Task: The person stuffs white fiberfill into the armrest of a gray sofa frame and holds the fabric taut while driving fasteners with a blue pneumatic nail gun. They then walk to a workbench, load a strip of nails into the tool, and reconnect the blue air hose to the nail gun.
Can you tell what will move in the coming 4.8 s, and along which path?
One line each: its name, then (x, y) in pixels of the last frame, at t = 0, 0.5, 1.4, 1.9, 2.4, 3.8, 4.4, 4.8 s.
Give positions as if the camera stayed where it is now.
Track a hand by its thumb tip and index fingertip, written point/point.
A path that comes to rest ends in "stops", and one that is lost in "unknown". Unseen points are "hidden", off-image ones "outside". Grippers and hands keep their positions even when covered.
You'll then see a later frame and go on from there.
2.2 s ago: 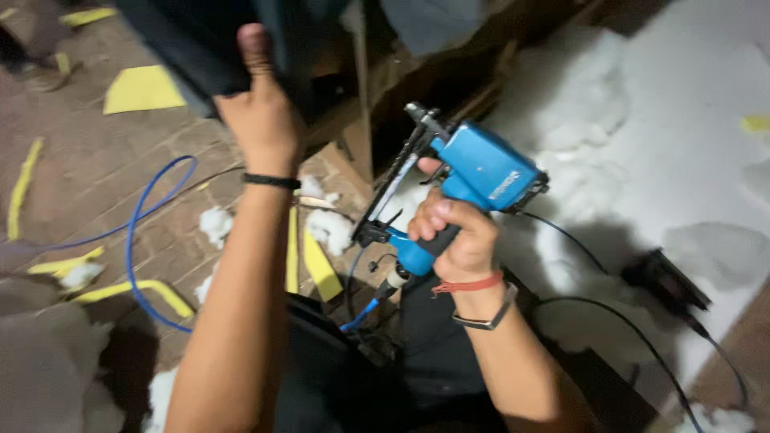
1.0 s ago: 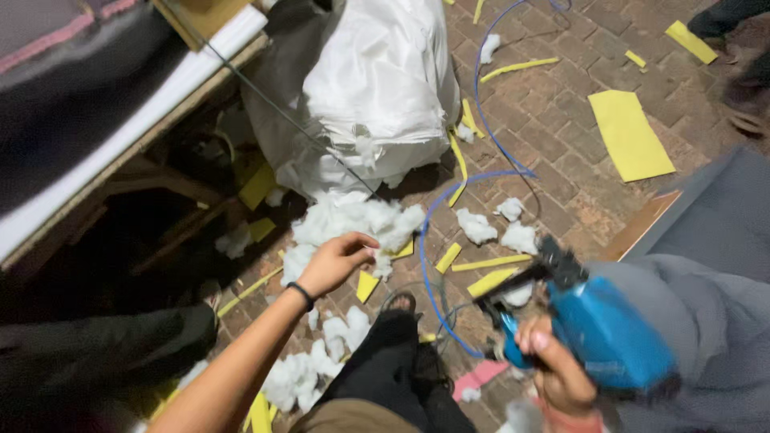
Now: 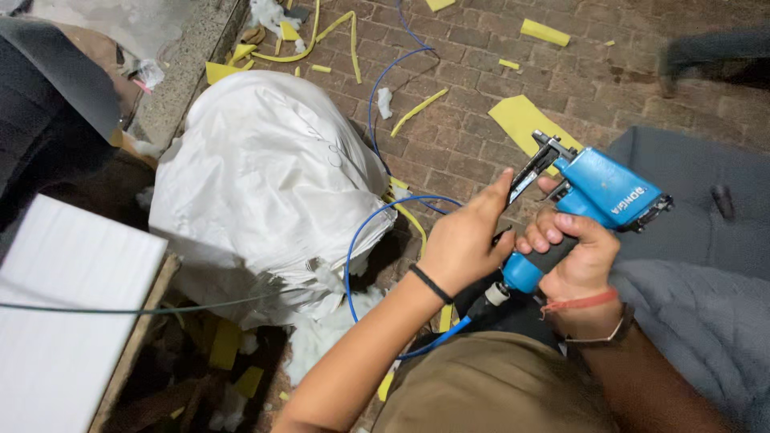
blue pneumatic nail gun: (577, 207) outside outside outside outside outside outside outside
blue air hose: (367, 223) (378, 67) outside outside outside outside outside outside
left hand: (512, 237)/(507, 167) (522, 22)/(499, 6) outside outside outside outside outside outside
right hand: (568, 217)/(543, 184) (571, 0)/outside outside outside outside outside outside outside

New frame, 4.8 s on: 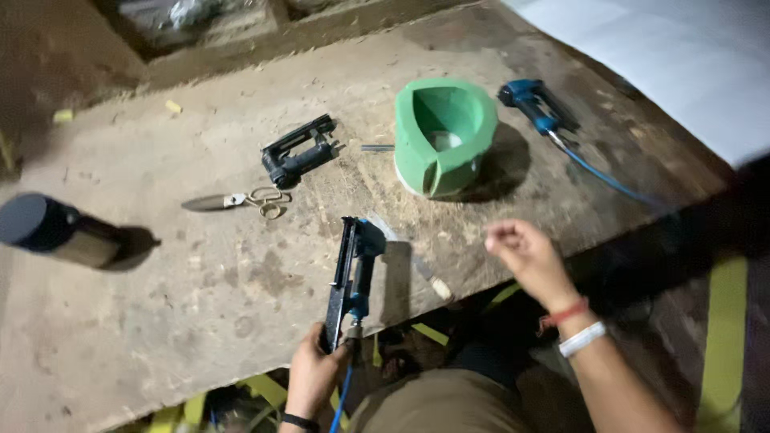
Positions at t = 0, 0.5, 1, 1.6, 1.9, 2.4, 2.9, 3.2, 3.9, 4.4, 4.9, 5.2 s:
blue pneumatic nail gun: (355, 274) (357, 271) (344, 252) (337, 277) (349, 299) (358, 406) outside outside outside outside outside outside
blue air hose: (343, 395) outside outside outside outside outside outside outside outside outside outside outside
strip of nails: (377, 148) (377, 148) (328, 169) (270, 193) (332, 269) (329, 379) hidden hidden hidden hidden hidden hidden
left hand: (346, 344)/(338, 339) (382, 321)/(364, 331) (383, 297)/(364, 296) (372, 321)/(356, 317) (379, 334)/(362, 329) outside outside outside outside outside outside outside
right hand: (490, 243)/(490, 230) (377, 107)/(371, 102) (333, 167)/(331, 158) (284, 189)/(268, 190) (342, 261)/(334, 271) (356, 401)/(342, 414) outside outside outside outside outside outside

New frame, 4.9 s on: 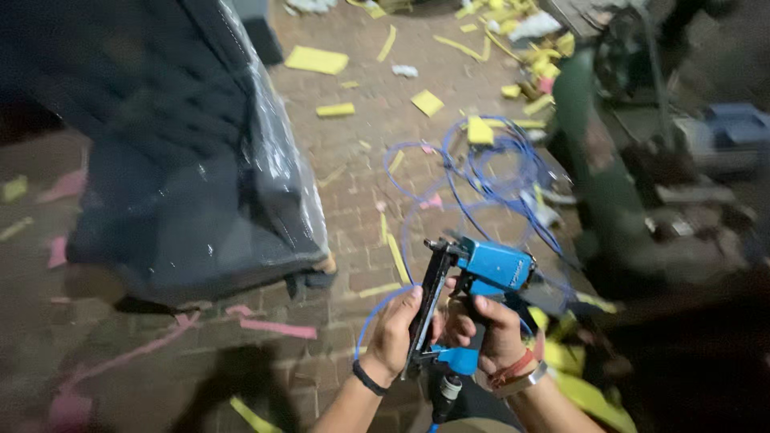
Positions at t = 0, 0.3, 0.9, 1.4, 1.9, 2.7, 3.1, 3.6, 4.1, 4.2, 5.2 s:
blue pneumatic nail gun: (467, 295) (457, 128) (529, 31) outside outside outside outside outside outside outside outside
blue air hose: (367, 319) (376, 258) (350, 136) outside outside outside outside outside outside outside outside
left hand: (411, 290)/(444, 294) (383, 164)/(396, 174) (309, 103)/(307, 110) outside outside outside outside outside outside outside outside
right hand: (479, 295)/(446, 279) (465, 126)/(453, 142) (548, 30)/(548, 35) outside outside outside outside outside outside outside outside

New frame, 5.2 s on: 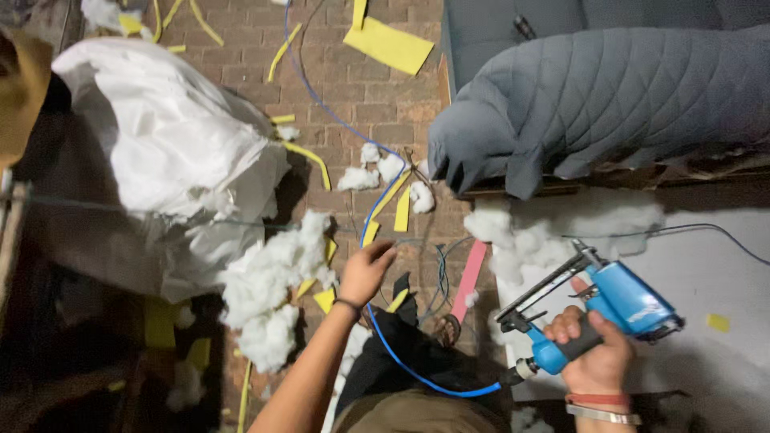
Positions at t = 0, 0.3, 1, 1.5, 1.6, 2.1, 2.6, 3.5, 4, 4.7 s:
blue pneumatic nail gun: (590, 310) (565, 318) (508, 263) (498, 227) (503, 222) (516, 214) (500, 189) (531, 201) (513, 170) (521, 158)
blue air hose: (367, 229) (393, 160) (399, 196) (394, 141) stops
gray armrest fabric: (469, 142) (469, 142) (481, 157) (489, 148) (490, 143) (494, 138) (499, 132) (492, 150) (493, 142) (482, 147)
left hand: (392, 254)/(389, 246) (429, 198)/(427, 197) (468, 198)/(465, 200) (469, 184)/(467, 186) (473, 177)/(467, 179) (482, 145)/(481, 157) (477, 154)/(469, 163) (459, 150)/(464, 125) (483, 139)/(497, 126) (461, 149)/(465, 138)
right hand: (598, 313)/(571, 284) (560, 328)/(541, 301) (489, 271)/(490, 274) (478, 238)/(480, 236) (476, 232)/(480, 231) (490, 220)/(492, 222) (482, 204)/(480, 197) (511, 200)/(512, 201) (475, 174)/(508, 173) (494, 154)/(531, 159)

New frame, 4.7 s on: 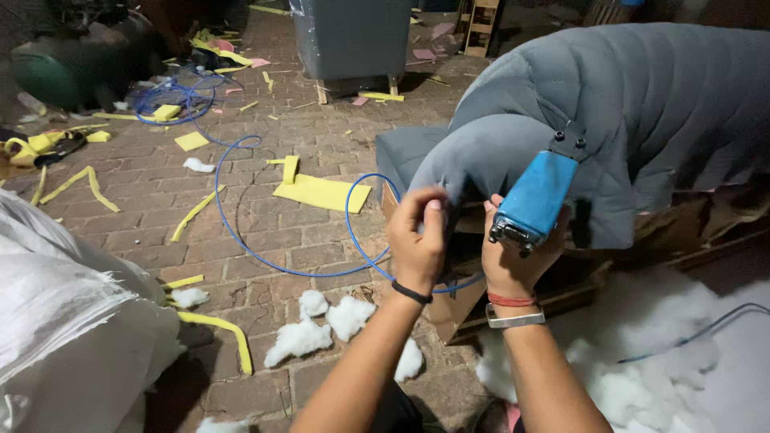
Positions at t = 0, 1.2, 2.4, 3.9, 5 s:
blue pneumatic nail gun: (535, 195) (538, 251) (546, 267) (498, 232) (553, 267)
gray armrest fabric: (481, 162) (485, 168) (492, 171) (458, 160) (466, 158)
left hand: (442, 193)/(443, 178) (476, 212)/(465, 233) (456, 205)/(455, 232) (442, 208)/(446, 209) (448, 191)/(444, 187)
right hand: (492, 203)/(550, 191) (503, 270)/(513, 261) (513, 287)/(514, 282) (480, 260)/(492, 249) (521, 279)/(520, 255)

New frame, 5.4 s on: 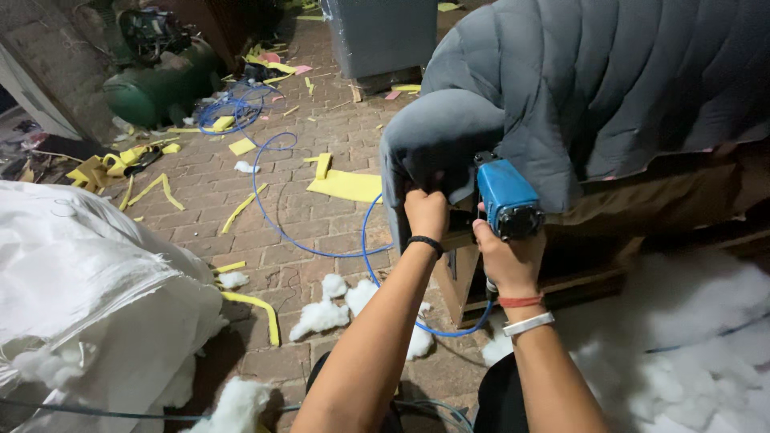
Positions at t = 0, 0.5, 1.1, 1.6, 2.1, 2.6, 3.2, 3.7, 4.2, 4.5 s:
blue pneumatic nail gun: (505, 198) (458, 214) (494, 236) (601, 301) (599, 287) (577, 314) (496, 287) (438, 247) (435, 256) (476, 317)
gray armrest fabric: (439, 135) (440, 136) (439, 144) (439, 144) (439, 144) (439, 144) (459, 133) (455, 131) (456, 134) (445, 138)
left hand: (436, 177)/(433, 175) (441, 196)/(446, 202) (436, 248)/(431, 241) (528, 152)/(533, 161) (523, 172)/(521, 178) (478, 212)/(473, 196) (436, 176)/(434, 101) (424, 164)/(433, 119) (415, 166)/(427, 123) (403, 185)/(392, 126)
right hand: (480, 220)/(483, 209) (448, 237)/(460, 230) (466, 258)/(472, 258) (556, 309)/(566, 278) (558, 295)/(565, 261) (538, 318)/(547, 287) (517, 288)/(492, 272) (461, 236)/(461, 246) (467, 252)/(456, 250) (503, 312)/(472, 302)

